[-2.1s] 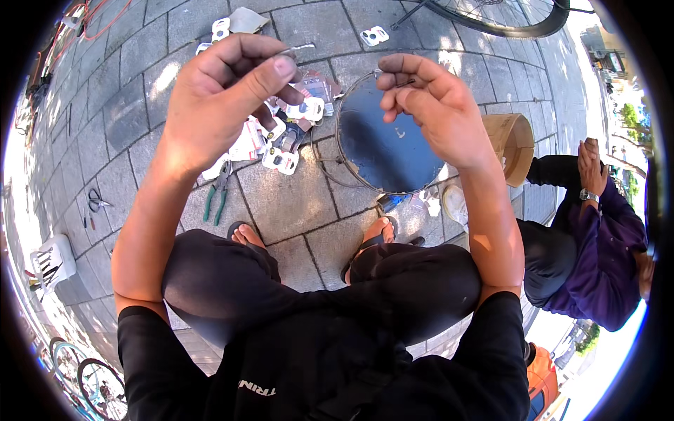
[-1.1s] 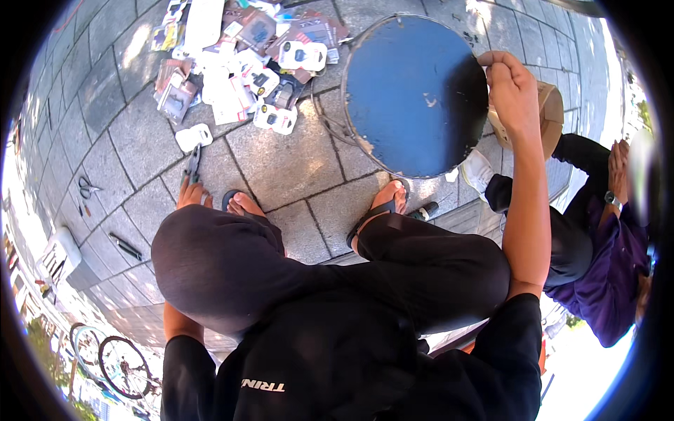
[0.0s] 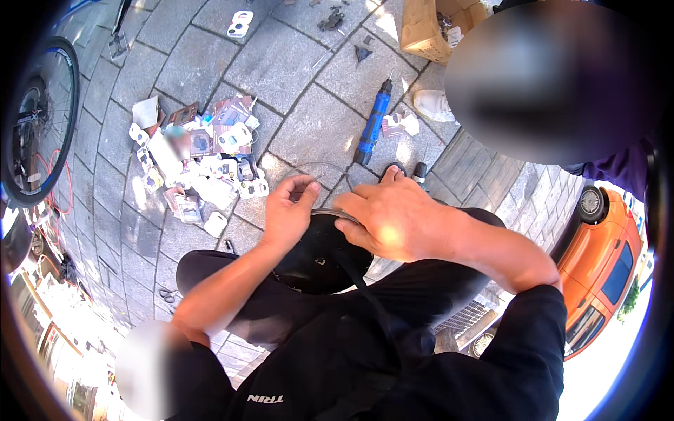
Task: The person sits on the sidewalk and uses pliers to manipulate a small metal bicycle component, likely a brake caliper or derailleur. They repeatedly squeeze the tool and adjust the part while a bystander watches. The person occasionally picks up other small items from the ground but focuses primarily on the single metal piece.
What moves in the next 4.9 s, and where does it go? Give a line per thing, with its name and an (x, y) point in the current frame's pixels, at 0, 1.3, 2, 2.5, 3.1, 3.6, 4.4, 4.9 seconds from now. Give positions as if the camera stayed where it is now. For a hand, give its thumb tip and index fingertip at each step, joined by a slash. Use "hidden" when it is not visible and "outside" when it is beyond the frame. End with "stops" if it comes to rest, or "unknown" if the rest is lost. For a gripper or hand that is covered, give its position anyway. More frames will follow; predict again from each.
round black metal stool: (321, 254) hidden (336, 219) (336, 219) (336, 219) (336, 219) (336, 219) hidden
left hand: (316, 187)/(312, 182) (349, 133)/(338, 125) (403, 62)/(388, 61) outside outside outside outside outside
right hand: (348, 230)/(353, 209) (373, 116)/(352, 114) (436, 114)/(420, 108) (365, 106)/(363, 104) (345, 51)/(349, 47) (322, 14)/(318, 11) (293, 16)/(298, 10) outside

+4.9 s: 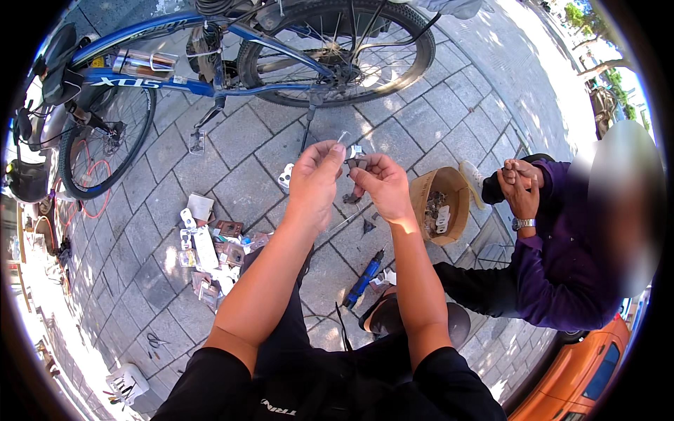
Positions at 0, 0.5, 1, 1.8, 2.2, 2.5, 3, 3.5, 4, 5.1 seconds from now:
silver brake pad spring clip: (341, 138) (431, 211) (450, 230) (449, 221) (445, 224) (446, 223) (443, 220) (440, 222) (440, 221) (450, 228)
small dark brake pad: (356, 164) (443, 237) (460, 236) (456, 220) (450, 224) (450, 224) (446, 220) (442, 223) (442, 222) (451, 228)
small dark brake pad: hidden (410, 231) (427, 242) hidden hidden hidden hidden hidden hidden hidden
left hand: (337, 146)/(340, 148) (420, 208)/(425, 216) (441, 220)/(451, 229) (441, 228)/(444, 214) (437, 233)/(441, 225) (435, 231)/(435, 224) (437, 219)/(433, 216) (435, 218)/(431, 212) (436, 218)/(433, 219) (443, 234)/(441, 226)
right hand: (355, 170)/(357, 167) (452, 218)/(447, 209) (475, 220)/(467, 216) (458, 228)/(461, 222) (453, 232)/(457, 225) (451, 231)/(456, 226) (450, 228)/(456, 225) (447, 233)/(444, 228) (444, 233)/(448, 225) (453, 235)/(458, 227)

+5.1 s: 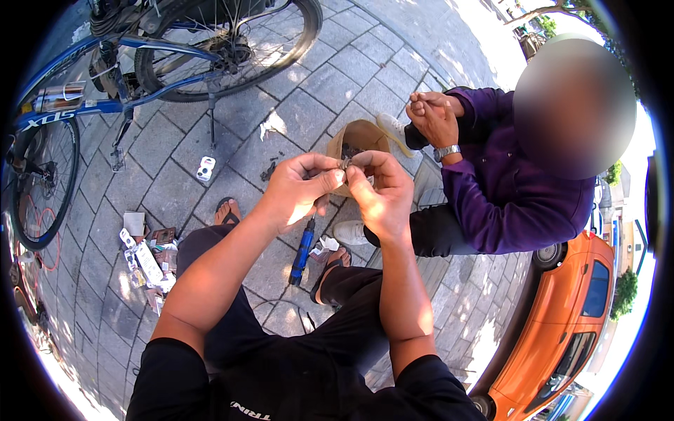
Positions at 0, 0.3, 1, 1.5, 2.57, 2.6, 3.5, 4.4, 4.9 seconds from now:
silver brake pad spring clip: (345, 166) (346, 169) (342, 163) (342, 164) (341, 164) (341, 164) (335, 174) (311, 136) (316, 138)
small dark brake pad: (348, 166) (348, 168) (344, 162) (343, 163) (342, 163) (342, 163) (338, 175) (312, 138) (317, 140)
left hand: (338, 174)/(339, 169) (338, 175)/(338, 170) (335, 172)/(335, 163) (334, 174)/(334, 164) (333, 172)/(333, 166) (333, 172)/(332, 166) (326, 172)/(328, 173) (297, 132)/(316, 134) (301, 137)/(320, 146)
right hand: (350, 172)/(354, 163) (351, 177)/(354, 168) (350, 172)/(346, 173) (347, 174)/(351, 173) (349, 174)/(344, 173) (349, 173)/(344, 173) (341, 170)/(336, 165) (307, 185)/(314, 167) (303, 186)/(308, 175)

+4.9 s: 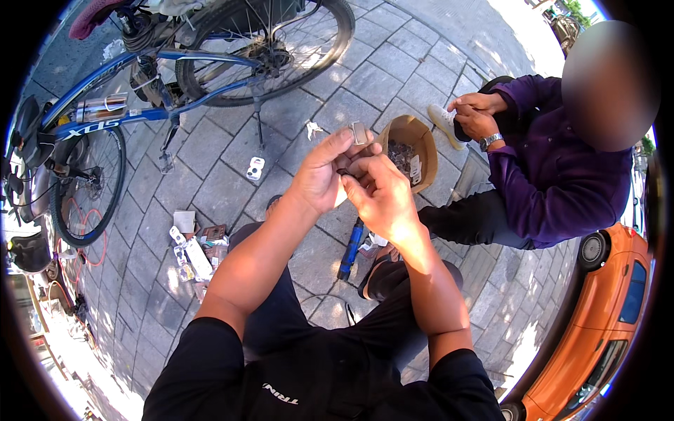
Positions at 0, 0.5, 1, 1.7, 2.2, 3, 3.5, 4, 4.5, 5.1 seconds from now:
silver brake pad spring clip: (359, 134) (365, 140) (374, 149) (385, 158) (385, 162) (390, 169) (388, 160) stops
small dark brake pad: (360, 136) (367, 141) (375, 150) (383, 159) (383, 162) (388, 168) (386, 159) stops
small dark brake pad: (343, 172) (391, 153) (392, 153) (391, 154) (387, 159) (396, 162) (395, 156) stops
left hand: (345, 133)/(364, 141) (351, 139)/(365, 138) (360, 147)/(372, 147) (373, 161)/(379, 154) (376, 169)/(378, 159) (382, 179)/(385, 166) (377, 168)/(380, 156) stops
right hand: (349, 180)/(354, 169) (402, 157)/(397, 145) (404, 155)/(394, 147) (390, 160)/(391, 150) (393, 163)/(390, 161) (398, 171)/(399, 166) (395, 167)/(396, 160) (393, 164)/(396, 150) stops

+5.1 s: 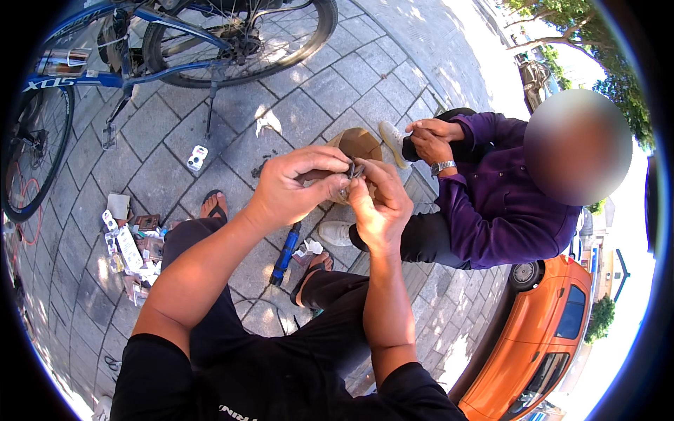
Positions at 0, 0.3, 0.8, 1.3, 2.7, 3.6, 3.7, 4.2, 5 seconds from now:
silver brake pad spring clip: (354, 171) (353, 171) (351, 172) (345, 171) (331, 167) (336, 161) (334, 160) (331, 171) (338, 178)
small dark brake pad: (351, 169) (351, 170) (349, 171) (343, 170) (330, 167) (335, 160) (333, 158) (331, 169) (337, 176)
small dark brake pad: (358, 171) (358, 171) (355, 173) (349, 170) (333, 168) (338, 161) (336, 158) (334, 169) (341, 180)
left hand: (340, 184)/(344, 170) (338, 184)/(342, 170) (339, 187)/(341, 172) (335, 182)/(336, 170) (324, 155)/(332, 162) (327, 155)/(335, 150) (324, 155)/(334, 149) (323, 157)/(332, 167) (326, 164)/(336, 169)
right hand: (353, 181)/(361, 163) (352, 182)/(360, 165) (351, 185)/(355, 170) (347, 182)/(347, 171) (339, 176)/(340, 171) (342, 183)/(344, 171) (340, 183)/(344, 169) (333, 188)/(343, 158) (332, 197)/(351, 167)

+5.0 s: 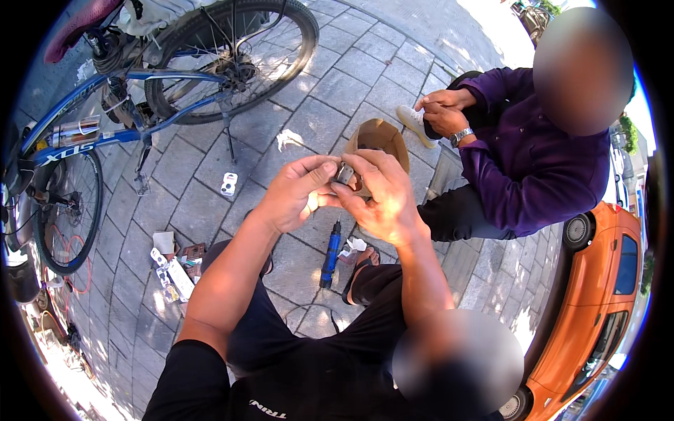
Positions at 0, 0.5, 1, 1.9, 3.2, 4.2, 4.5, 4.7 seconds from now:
silver brake pad spring clip: (343, 173) (339, 172) (312, 146) hidden (376, 188) (341, 160) (333, 152) (335, 151)
small dark brake pad: (341, 172) (337, 171) (312, 144) hidden (375, 188) (340, 159) (332, 151) (334, 150)
small dark brake pad: (347, 174) (343, 173) (314, 145) hidden (377, 188) (341, 158) (335, 150) (336, 149)
dark brake caliper: hidden hidden hidden (294, 176) (301, 151) (305, 165) stops
left hand: (328, 162)/(341, 164) (328, 165)/(342, 167) (312, 154)/(320, 148) (333, 239)/(333, 226) (292, 152)/(300, 150) (293, 165)/(294, 157) stops
right hand: (342, 192)/(350, 160) (340, 188)/(345, 159) (337, 186)/(352, 146) (341, 240)/(349, 236) (371, 197)/(375, 189) (340, 171)/(348, 162) (332, 163)/(338, 155) (336, 160)/(340, 152)

